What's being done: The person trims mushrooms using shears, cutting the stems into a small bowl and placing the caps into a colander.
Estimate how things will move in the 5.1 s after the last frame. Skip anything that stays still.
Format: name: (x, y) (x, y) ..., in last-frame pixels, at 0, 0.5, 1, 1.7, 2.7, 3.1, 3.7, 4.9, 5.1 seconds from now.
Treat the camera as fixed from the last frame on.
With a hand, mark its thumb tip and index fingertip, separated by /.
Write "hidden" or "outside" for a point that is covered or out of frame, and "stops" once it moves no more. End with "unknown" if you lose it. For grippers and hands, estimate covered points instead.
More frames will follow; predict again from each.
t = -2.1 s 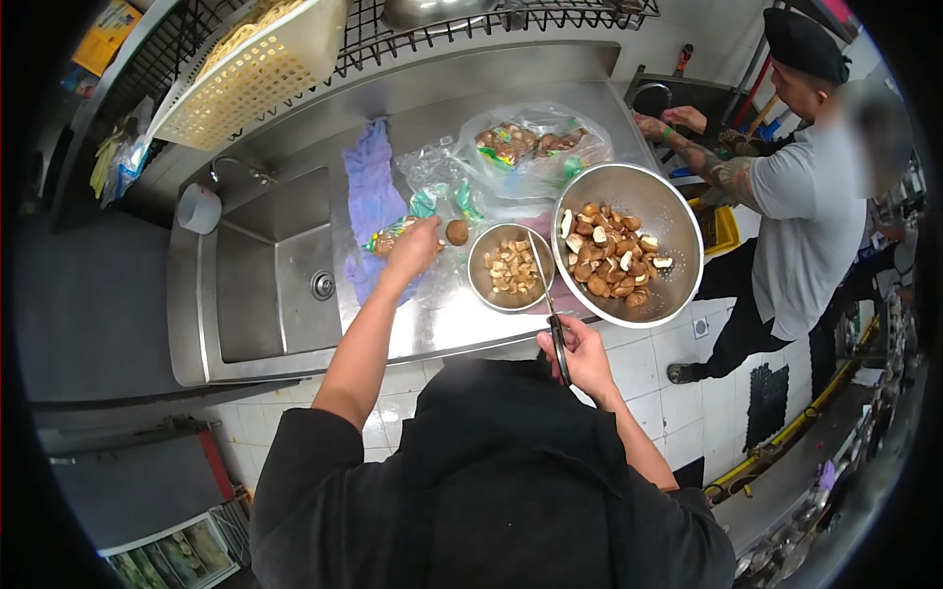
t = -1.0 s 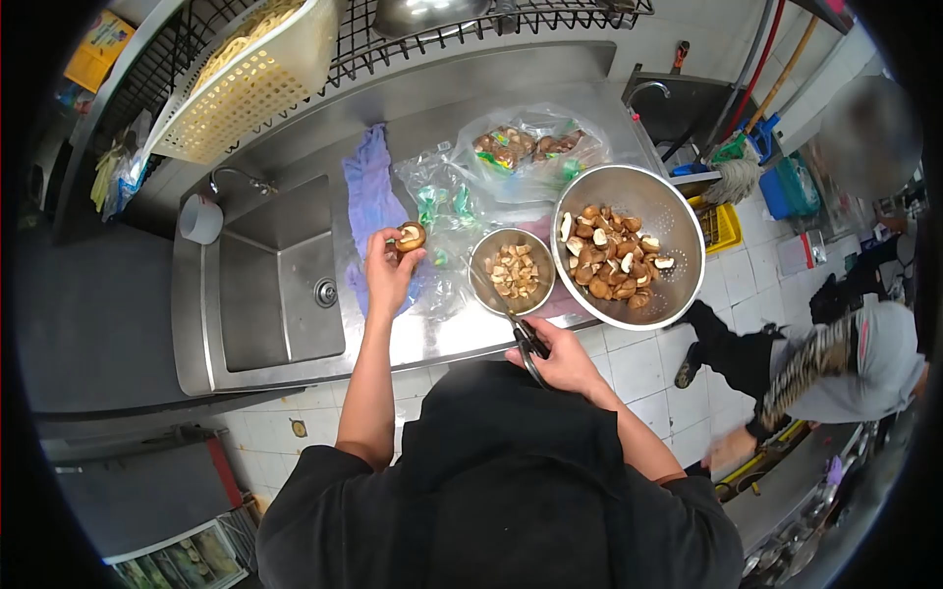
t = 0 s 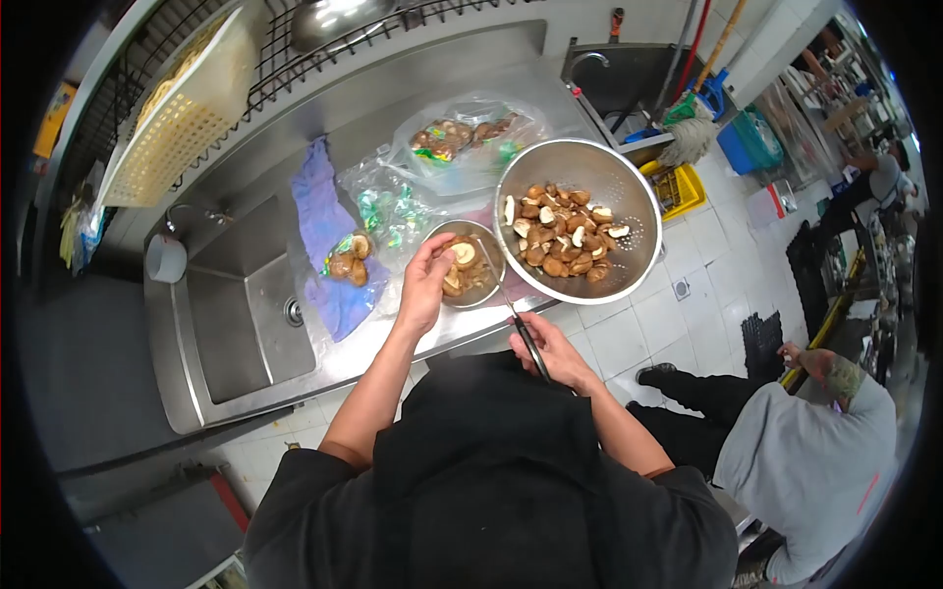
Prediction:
black-handled kitchen shears: (516, 317) (571, 281) (608, 286) (615, 283) (505, 306) (559, 283) (615, 281) (455, 296) (447, 294)
brown shiitake mushroom: (463, 253) (564, 223) (589, 221) (554, 218) hidden hidden hidden hidden hidden
brown shiitake mushroom: (451, 281) (548, 252) (571, 243) (553, 237) (435, 253) (535, 220) (581, 216) hidden hidden
left hand: (449, 251)/(451, 237) (554, 221)/(552, 209) (586, 215)/(595, 208) (556, 198)/(562, 213) (423, 236)/(431, 234) (539, 218)/(532, 202) (582, 215)/(580, 194) (359, 266)/(343, 241) (360, 268)/(338, 246)
right hand: (508, 341)/(512, 323) (557, 308)/(558, 292) (601, 318)/(602, 295) (608, 312)/(613, 286) (496, 335)/(503, 324) (548, 313)/(551, 288) (616, 308)/(604, 288) (444, 327)/(458, 304) (437, 324)/(452, 304)

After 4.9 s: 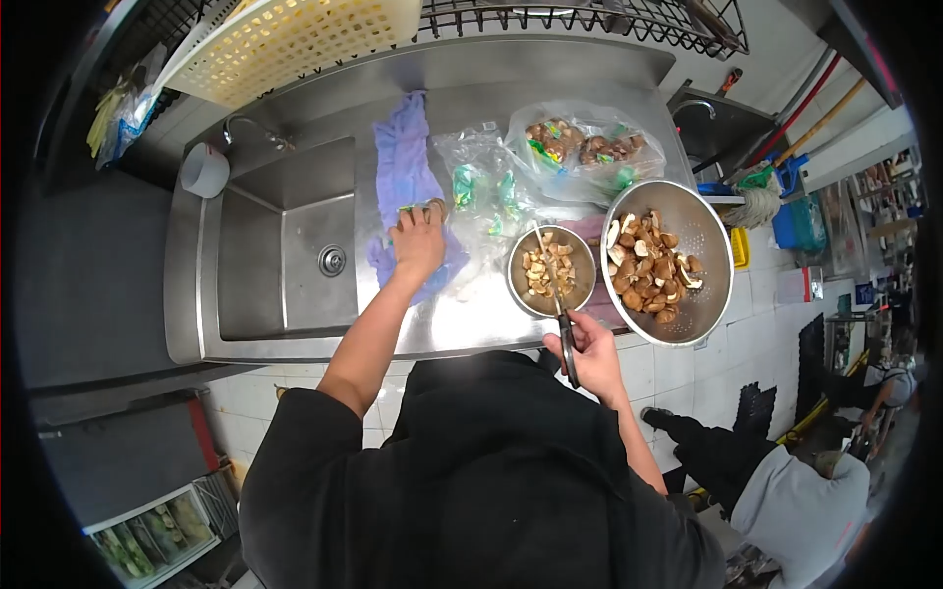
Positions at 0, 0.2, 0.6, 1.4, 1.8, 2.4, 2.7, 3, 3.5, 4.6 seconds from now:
black-handled kitchen shears: (560, 309) (552, 306) (472, 295) (540, 297) (571, 315) (609, 328) (667, 325) (701, 330) (693, 339) (574, 328)
brown shiitake mushroom: hidden hidden hidden (456, 242) (528, 266) (602, 264) (674, 259) (694, 264) (698, 282) hidden
brown shiitake mushroom: hidden hidden hidden (446, 262) (510, 253) (582, 253) (658, 247) (682, 252) (685, 260) (541, 281)
clear and green mushroom packet: (418, 215) (418, 218) (423, 234) (411, 245) stops
left hand: (440, 241)/(430, 210) (442, 244)/(422, 213) (437, 270)/(424, 232) (427, 237)/(444, 228) (530, 252)/(524, 246) (600, 266)/(595, 248) (675, 266)/(669, 242) (696, 271)/(688, 245) (698, 287)/(690, 259) (540, 259)/(552, 274)
right hand: (546, 339)/(555, 316) (540, 335)/(550, 315) (475, 299)/(477, 322) (555, 346)/(573, 302) (578, 352)/(595, 317) (597, 359)/(603, 334) (654, 353)/(651, 328) (690, 360)/(684, 339) (686, 365)/(685, 342) (573, 363)/(587, 351)

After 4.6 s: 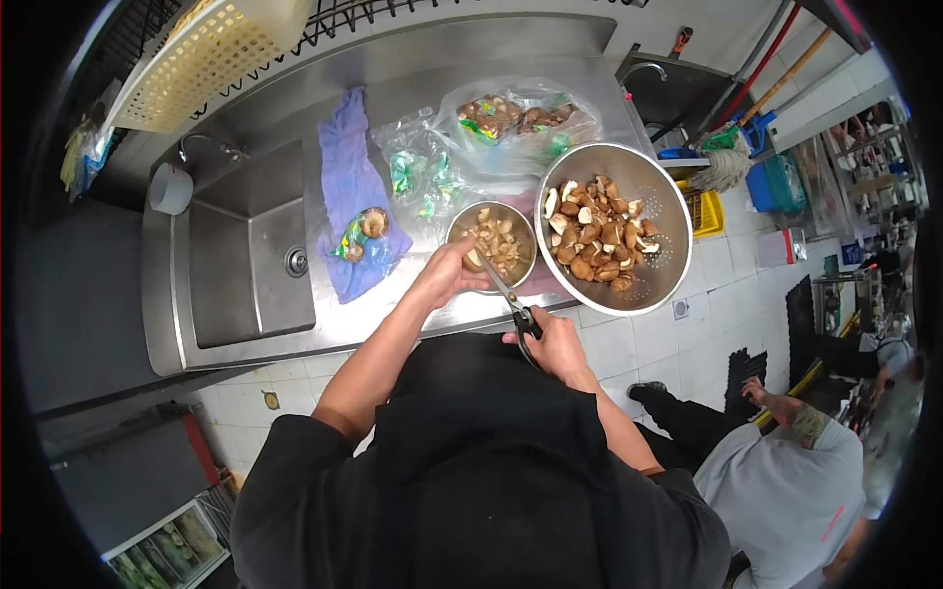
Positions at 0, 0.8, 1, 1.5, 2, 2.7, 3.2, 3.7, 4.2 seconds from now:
black-handled kitchen shears: (513, 302) (614, 295) (624, 294) (613, 297) (620, 292) (508, 293) (486, 301) (437, 291) (457, 287)
brown shiitake mushroom: (474, 258) (625, 230) (638, 233) (620, 237) (586, 218) hidden hidden hidden hidden
clear and green mushroom packet: (355, 239) (355, 239) (355, 239) (355, 239) (355, 239) (375, 229) (380, 235) (380, 233) (406, 207)
left hand: (470, 235)/(488, 250) (623, 237)/(614, 219) (638, 241)/(627, 226) (613, 240)/(605, 219) (592, 232)/(584, 214) (386, 225)/(384, 204) (384, 229)/(372, 225) (377, 213)/(364, 211) (372, 216)/(372, 213)
right hand: (514, 338)/(531, 325) (601, 315)/(600, 300) (609, 312)/(608, 298) (598, 326)/(606, 301) (604, 306)/(598, 308) (495, 322)/(506, 305) (484, 335)/(492, 317) (436, 308)/(449, 319) (461, 329)/(481, 300)

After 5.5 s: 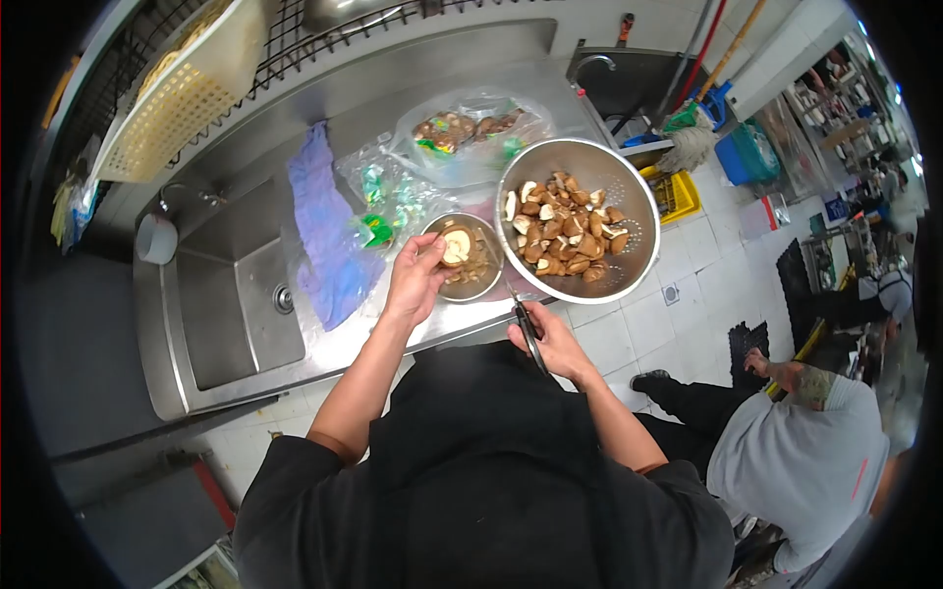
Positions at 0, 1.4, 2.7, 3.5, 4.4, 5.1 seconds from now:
black-handled kitchen shears: (519, 306) (601, 288) (519, 281) (484, 296) (486, 298) (497, 302)
brown shiitake mushroom: (455, 246) (572, 226) hidden hidden hidden hidden
small shiitake mushroom: hidden hidden hidden hidden (418, 243) (437, 254)
clear and green mushroom packet: (377, 231) (377, 231) (389, 231) (377, 197) stops
left hand: (439, 241)/(439, 236) (571, 222)/(571, 206) (378, 236)/(377, 222) (412, 240)/(417, 220) (409, 234)/(418, 228) (435, 241)/(444, 244)
right hand: (507, 332)/(515, 313) (588, 312)/(588, 297) (507, 301)/(511, 299) (481, 329)/(488, 307) (492, 339)/(504, 300) (510, 333)/(516, 305)

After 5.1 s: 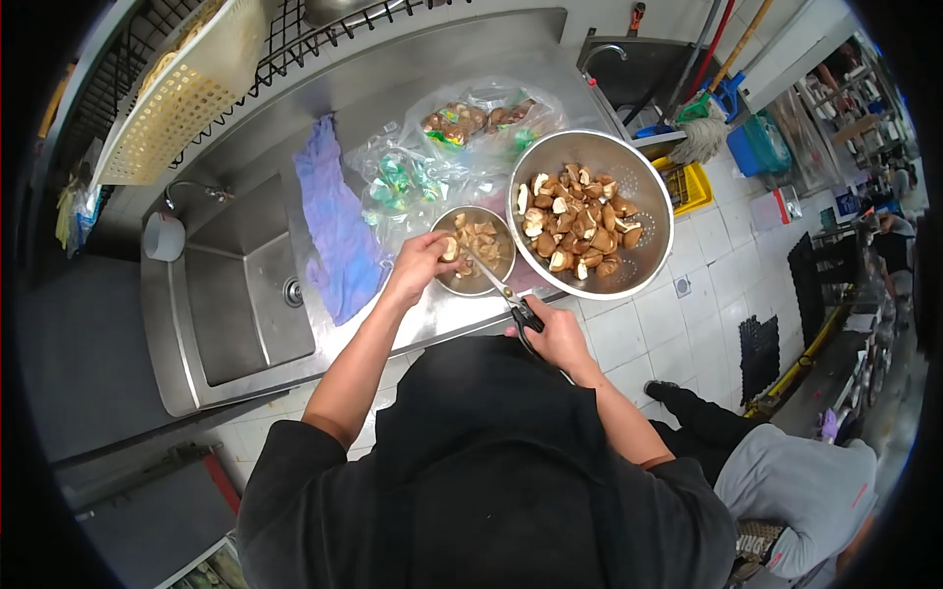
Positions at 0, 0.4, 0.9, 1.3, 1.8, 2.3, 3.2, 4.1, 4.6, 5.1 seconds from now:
black-handled kitchen shears: (510, 297) (553, 296) (630, 277) (594, 293) (505, 277) (390, 295) (385, 283) (397, 284) (380, 262) (396, 291)
small shiitake mushroom: (448, 249) (529, 231) hidden hidden hidden hidden hidden hidden hidden hidden
clear and green mushroom packet: (454, 124) (454, 124) (454, 124) (455, 127) (371, 130) (374, 234) (390, 249) (396, 252) (384, 236) (386, 260)
left hand: (447, 236)/(455, 238) (520, 236)/(511, 217) (537, 150)/(532, 146) (464, 136)/(455, 117) (361, 156)/(368, 129) (371, 246)/(371, 236) (372, 246)/(373, 247) (377, 259)/(378, 261) (365, 255)/(368, 252) (363, 257)/(368, 252)
right hand: (522, 328)/(529, 300) (544, 326)/(546, 301) (629, 295)/(614, 297) (593, 325)/(588, 308) (490, 308)/(495, 291) (386, 301)/(391, 318) (387, 284)/(381, 303) (393, 292)/(391, 298) (376, 269)/(378, 283) (417, 310)/(395, 312)

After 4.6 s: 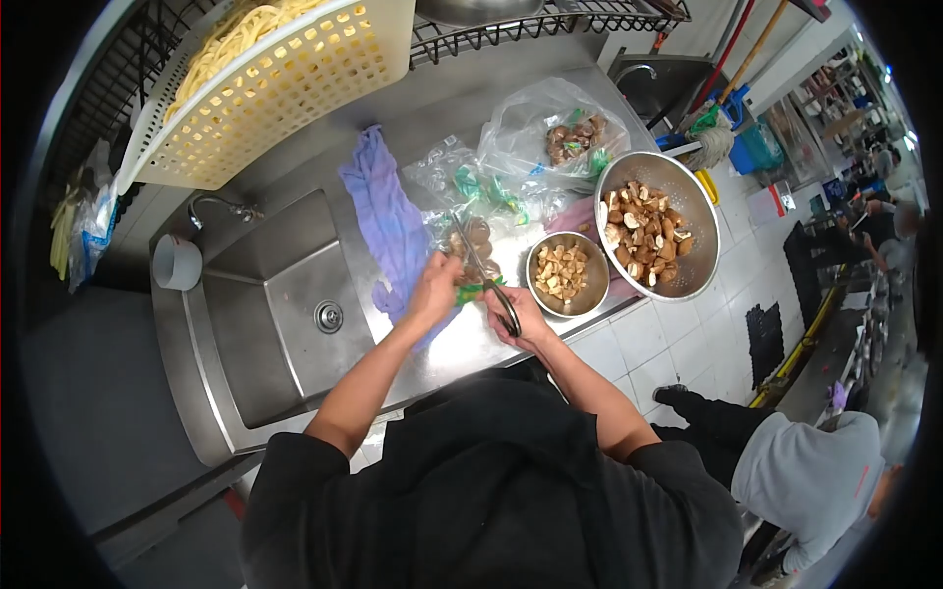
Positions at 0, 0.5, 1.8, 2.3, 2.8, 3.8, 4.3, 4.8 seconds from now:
black-handled kitchen shears: (488, 283) (509, 311) (444, 282) (468, 315) (564, 301) (640, 326) (684, 282) (679, 292)
clear and green mushroom packet: (471, 255) (477, 279) (459, 265) (446, 265) (446, 274) stops
brown shiitake mushroom: hidden hidden hidden hidden (473, 261) (582, 268) (669, 223) (675, 236)
left hand: (454, 276)/(458, 272) (453, 278)/(459, 272) (448, 242)/(443, 238) (433, 214)/(420, 214) (475, 294)/(477, 267) (588, 288)/(574, 251) (674, 232)/(664, 198) (670, 234)/(661, 227)
right hand: (488, 290)/(481, 304) (544, 328)/(502, 333) (473, 302)/(476, 272) (491, 333)/(487, 306) (546, 329)/(568, 294) (638, 344)/(630, 318) (681, 311)/(672, 288) (677, 316)/(671, 294)

